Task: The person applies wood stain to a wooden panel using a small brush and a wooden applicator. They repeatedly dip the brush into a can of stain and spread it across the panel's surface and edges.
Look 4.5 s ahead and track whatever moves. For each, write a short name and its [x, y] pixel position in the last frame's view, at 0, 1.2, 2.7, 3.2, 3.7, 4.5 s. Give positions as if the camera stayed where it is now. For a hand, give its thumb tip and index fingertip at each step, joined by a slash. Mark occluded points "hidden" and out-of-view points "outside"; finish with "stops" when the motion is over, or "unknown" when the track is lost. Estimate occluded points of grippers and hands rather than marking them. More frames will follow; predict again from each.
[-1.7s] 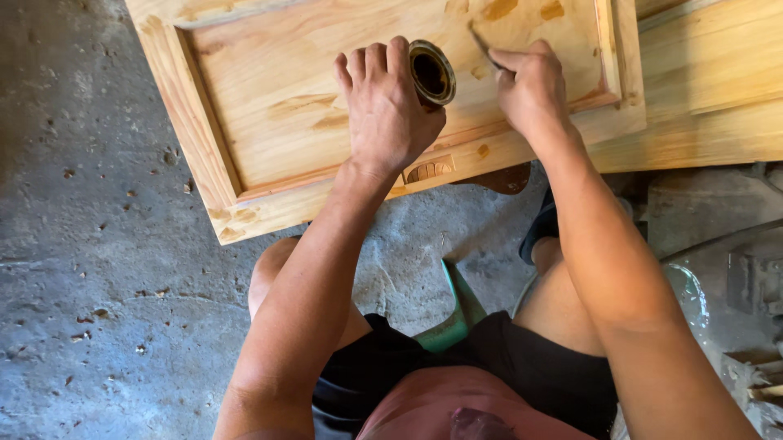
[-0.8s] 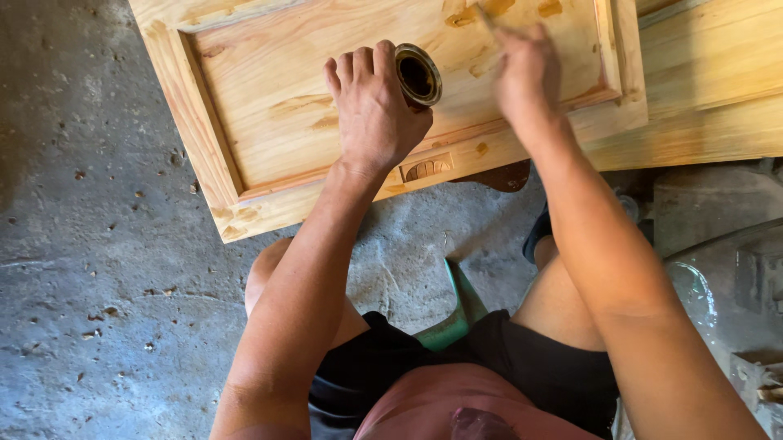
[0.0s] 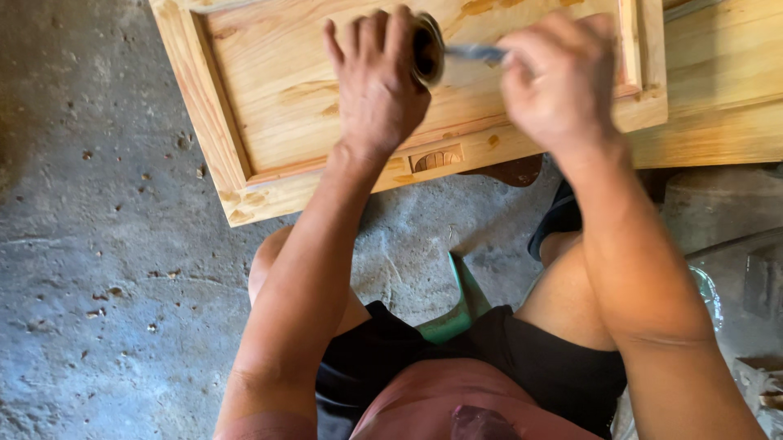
small open tin can: [418, 51] [379, 39] [327, 70] hidden hidden [442, 35]
thin blade applicator: [477, 53] [481, 58] [364, 136] [366, 116] [435, 96] [553, 60]
left hand: [414, 75]/[404, 10] [381, 63]/[349, 8] [321, 77]/[308, 69] unknown
right hand: [507, 56]/[502, 62] [505, 90]/[486, 74] [400, 138]/[378, 137] [394, 119]/[379, 117] [388, 118]/[377, 117] [586, 82]/[571, 70]

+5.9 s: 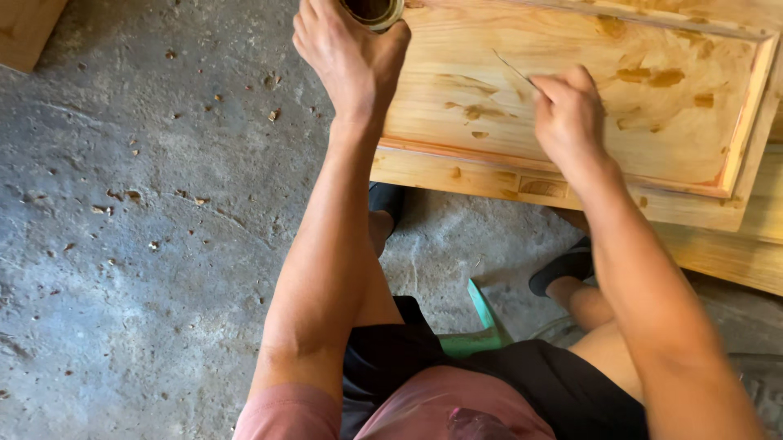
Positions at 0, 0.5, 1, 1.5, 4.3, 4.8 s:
small open tin can: [371, 11] [396, 9] [425, 1] outside hidden hidden
thin blade applicator: [519, 75] [497, 37] [486, 8] [553, 69] hidden hidden
framed wooden door panel: [557, 86] [557, 86] [557, 86] [557, 86] [532, 152] [502, 142]
left hand: [390, 26]/outside [407, 33]/outside [434, 24]/outside [491, 35]/outside [455, 225]/[453, 222] [398, 182]/[406, 188]
right hand: [538, 93]/[533, 80] [507, 52]/[497, 35] [499, 30]/[496, 2] [568, 88]/[565, 78] unknown

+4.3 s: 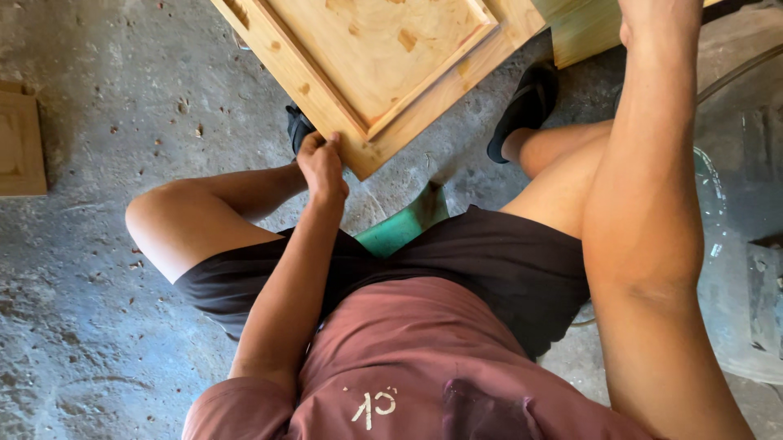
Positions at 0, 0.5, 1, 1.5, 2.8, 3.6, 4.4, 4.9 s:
small open tin can: hidden hidden [434, 17] [336, 150] outside outside stops
thin blade applicator: hidden hidden hidden [352, 108] outside outside outside outside
framed wooden door panel: [367, 24] [335, 36] outside stops
left hand: [334, 132]/[334, 131] [261, 125]/[274, 127] [299, 134]/[256, 98] [357, 173]/[313, 115] outside outside outside outside

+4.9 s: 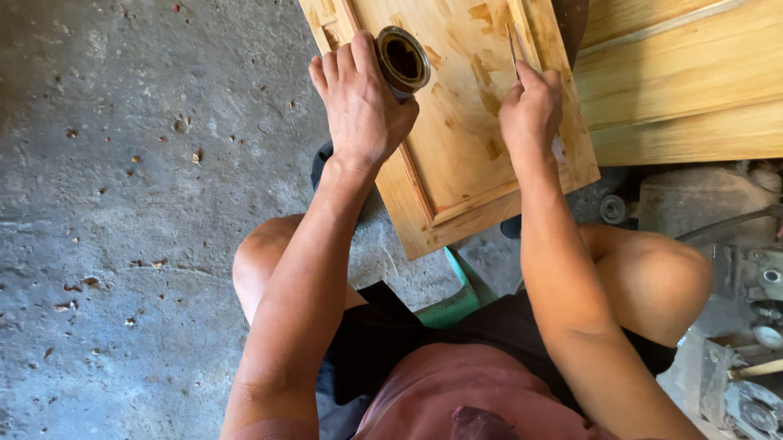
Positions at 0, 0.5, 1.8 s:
small open tin can: [398, 65] [398, 65] [324, 99]
thin blade applicator: [514, 55] [502, 46] [466, 134]
left hand: [393, 93]/[369, 44] [395, 92]/[370, 44] [346, 111]/[295, 82]
right hand: [513, 86]/[514, 62] [509, 66]/[510, 44] [491, 154]/[479, 136]

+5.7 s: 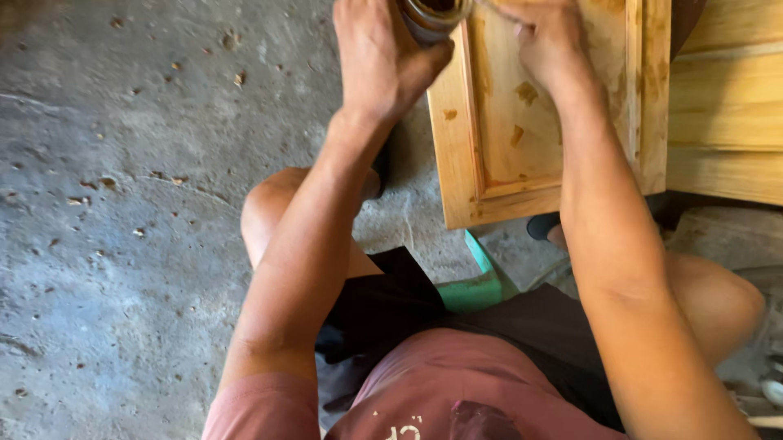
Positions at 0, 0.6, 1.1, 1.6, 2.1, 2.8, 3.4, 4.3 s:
small open tin can: [432, 16] [521, 158] [546, 218] [559, 231] [575, 218] [659, 215] [708, 208] [539, 196]
thin blade applicator: [492, 6] [555, 142] [578, 165] [602, 188] [629, 174] [733, 180] outside [562, 154]
framed wooden door panel: [548, 49] [548, 49] [548, 49] [508, 51] [496, 74] outside [605, 35] [540, 103]
left hand: [440, 39]/outside [533, 193]/[499, 139] [475, 209]/[443, 170] [423, 169]/[422, 164] [431, 189]/[426, 177] [499, 12]/outside [407, 166]/[416, 149] [500, 253]/[476, 189]
right hand: [521, 32]/[508, 11] [542, 161]/[539, 143] [530, 225]/[571, 185] [545, 229]/[591, 200] [569, 210]/[609, 193] [659, 203]/[689, 193] [710, 200]/[753, 197] [520, 200]/[566, 172]

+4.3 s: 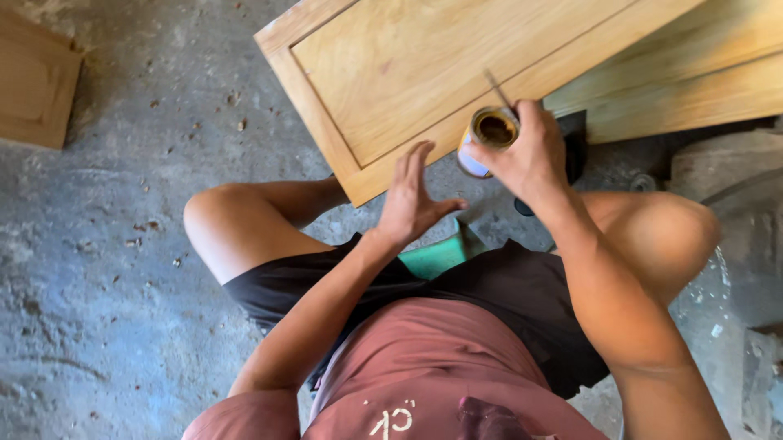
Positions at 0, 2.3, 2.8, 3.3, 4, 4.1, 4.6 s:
small open tin can: [488, 141] hidden hidden hidden [375, 18] [390, 17] [423, 26]
thin blade applicator: [500, 94] [370, 48] [333, 50] [372, 11] [473, 40] [473, 25] [439, 35]
right hand: [469, 147]/[510, 112] [387, 62]/[376, 48] [360, 60]/[341, 47] [403, 32]/[377, 16] [510, 46]/[483, 36] [493, 40]/[486, 35] [480, 52]/[457, 29]

